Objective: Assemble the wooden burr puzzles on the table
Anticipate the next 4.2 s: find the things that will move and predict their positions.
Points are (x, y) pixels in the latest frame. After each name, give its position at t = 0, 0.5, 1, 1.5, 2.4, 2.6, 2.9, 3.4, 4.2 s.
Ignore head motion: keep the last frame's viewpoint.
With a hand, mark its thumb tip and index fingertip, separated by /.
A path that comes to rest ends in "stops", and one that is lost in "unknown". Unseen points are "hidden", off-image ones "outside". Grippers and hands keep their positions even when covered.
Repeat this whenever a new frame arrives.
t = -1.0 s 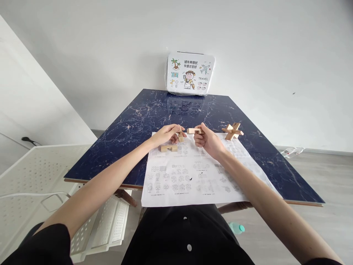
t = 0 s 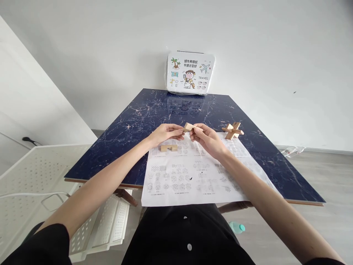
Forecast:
light notched wooden block: (182, 133) (183, 133) (183, 129) (184, 131) (173, 120) (174, 123) (175, 124) (176, 124) (182, 135)
light notched wooden block: (189, 128) (185, 128) (183, 132) (183, 132) (174, 123) (175, 126) (175, 127) (176, 120) (183, 131)
light notched wooden block: (169, 148) (169, 148) (169, 148) (169, 148) (169, 148) (169, 148) (171, 150) (191, 126) (190, 134)
left hand: (185, 132)/(187, 132) (187, 139)/(190, 129) (187, 141)/(190, 126) (188, 143)/(190, 129) (179, 126)/(178, 118) (181, 129)/(179, 119) (182, 134)/(179, 120) (184, 131)/(179, 115) (186, 142)/(191, 125)
right hand: (195, 128)/(193, 130) (192, 131)/(187, 129) (187, 134)/(189, 134) (186, 135)/(190, 133) (181, 144)/(182, 138) (176, 155)/(170, 145) (176, 152)/(177, 150) (196, 124)/(197, 130) (190, 129)/(194, 136)

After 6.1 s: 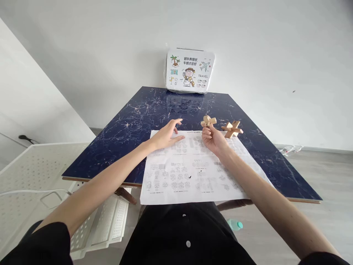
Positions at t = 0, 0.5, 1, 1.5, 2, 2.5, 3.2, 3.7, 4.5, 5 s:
left hand: (185, 137)/(185, 120) (182, 138)/(182, 139) stops
right hand: (207, 120)/(209, 126) (187, 131)/(191, 136) (187, 131)/(191, 137) (187, 131)/(191, 137) (188, 131)/(191, 137) (187, 131)/(191, 138) (187, 131)/(191, 138) (188, 131)/(191, 137) (193, 124)/(195, 131) (229, 115)/(219, 123)

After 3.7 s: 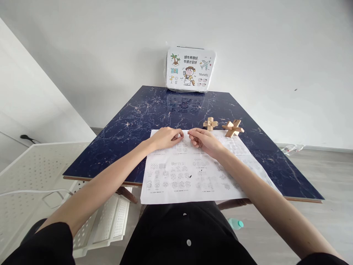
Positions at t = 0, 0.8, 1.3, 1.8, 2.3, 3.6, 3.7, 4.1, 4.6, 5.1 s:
dark brown slotted wooden slat: (233, 129) (233, 129) (233, 129) (238, 126) (232, 116) (183, 129) (183, 129) (183, 129) (182, 132) (182, 133)
brown slotted wooden slat: (234, 127) (234, 127) (234, 127) (238, 123) (234, 115) (185, 132) (185, 131) (185, 129) (184, 133) (184, 134)
tan slotted wooden slat: (232, 127) (232, 127) (232, 127) (231, 125) (231, 118) (188, 133) (189, 132) (189, 130) (188, 132) (188, 133)
left hand: (182, 138)/(182, 138) (182, 138)/(183, 138) (182, 139)/(183, 139) (182, 139)/(182, 139) (183, 138)/(183, 138) (185, 130)/(186, 129) (184, 129)/(185, 129) (188, 135)/(188, 125) (187, 143)/(188, 127) (187, 145)/(188, 127)
right hand: (188, 130)/(191, 136) (193, 123)/(195, 130) (230, 114)/(219, 122) (234, 122)/(228, 121) (226, 110)/(221, 121) (187, 137)/(192, 141) (187, 136)/(190, 139) (191, 130)/(190, 135) (189, 132)/(189, 136) (189, 134)/(188, 136)

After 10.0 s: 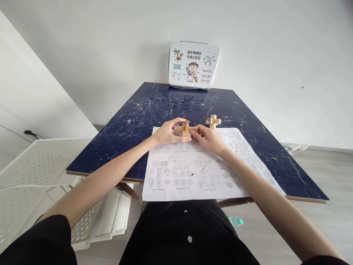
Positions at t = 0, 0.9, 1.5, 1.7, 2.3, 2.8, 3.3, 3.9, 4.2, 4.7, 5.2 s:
dark brown slotted wooden slat: (185, 127) (185, 125) (184, 123) (182, 129) (183, 129) (182, 127) (182, 130) (181, 131) (181, 129) (179, 129) (168, 122)
brown slotted wooden slat: (186, 131) (187, 131) (184, 130) (185, 132) (185, 134) (184, 133) (184, 131) (184, 130) (185, 129) (189, 123) (189, 125)
left hand: (190, 139)/(189, 125) (192, 138)/(194, 124) (186, 140)/(190, 119) (186, 141)/(190, 125) (189, 131)/(191, 129) (190, 128)/(191, 128) (190, 141)/(192, 122) (187, 145)/(191, 119) (189, 142)/(191, 129) (189, 137)/(190, 132) (175, 117)/(168, 126)
right hand: (190, 131)/(192, 135) (185, 136)/(184, 137) (190, 131)/(186, 127) (190, 132)/(186, 130) (191, 132)/(190, 133) (191, 133)/(190, 134) (190, 134)/(192, 127) (189, 135)/(190, 129) (189, 133)/(192, 129) (192, 127)/(197, 125) (193, 128)/(197, 125)

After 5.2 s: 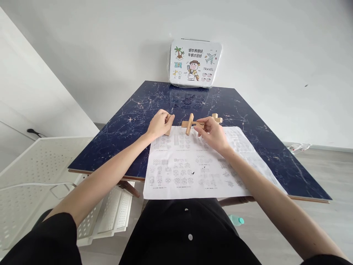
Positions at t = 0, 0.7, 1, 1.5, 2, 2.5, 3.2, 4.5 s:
light notched wooden block: (215, 116) (215, 116) (215, 116) (215, 116) (215, 116) (215, 116) (214, 117) (207, 116)
light notched wooden block: (218, 120) (218, 120) (218, 120) (218, 120) (218, 120) (218, 120) (211, 119) (205, 119)
light notched wooden block: (216, 120) (216, 120) (216, 120) (216, 120) (216, 120) (216, 120) (212, 123) (206, 120)
dark brown slotted wooden slat: (168, 121) (166, 121) (166, 121) (165, 121) hidden hidden (146, 121) (148, 124)
brown slotted wooden slat: (190, 124) (186, 126) (182, 123) (167, 129) (171, 124) hidden hidden (154, 122)
tan slotted wooden slat: (195, 124) (191, 127) (192, 124) (197, 123) (184, 128) (176, 128) hidden (159, 119)
left hand: (176, 115)/(168, 124) (191, 142)/(194, 115) (189, 136)/(188, 116) (171, 122)/(160, 108) (177, 123)/(174, 117) (183, 130)/(183, 125) (170, 122)/(169, 116) (180, 129)/(181, 128)
right hand: (194, 127)/(198, 124) (191, 129)/(193, 126) (195, 125)/(196, 124) (200, 123)/(201, 122) (189, 136)/(186, 127) (195, 131)/(189, 130) (210, 125)/(213, 112) (208, 123)/(204, 120)

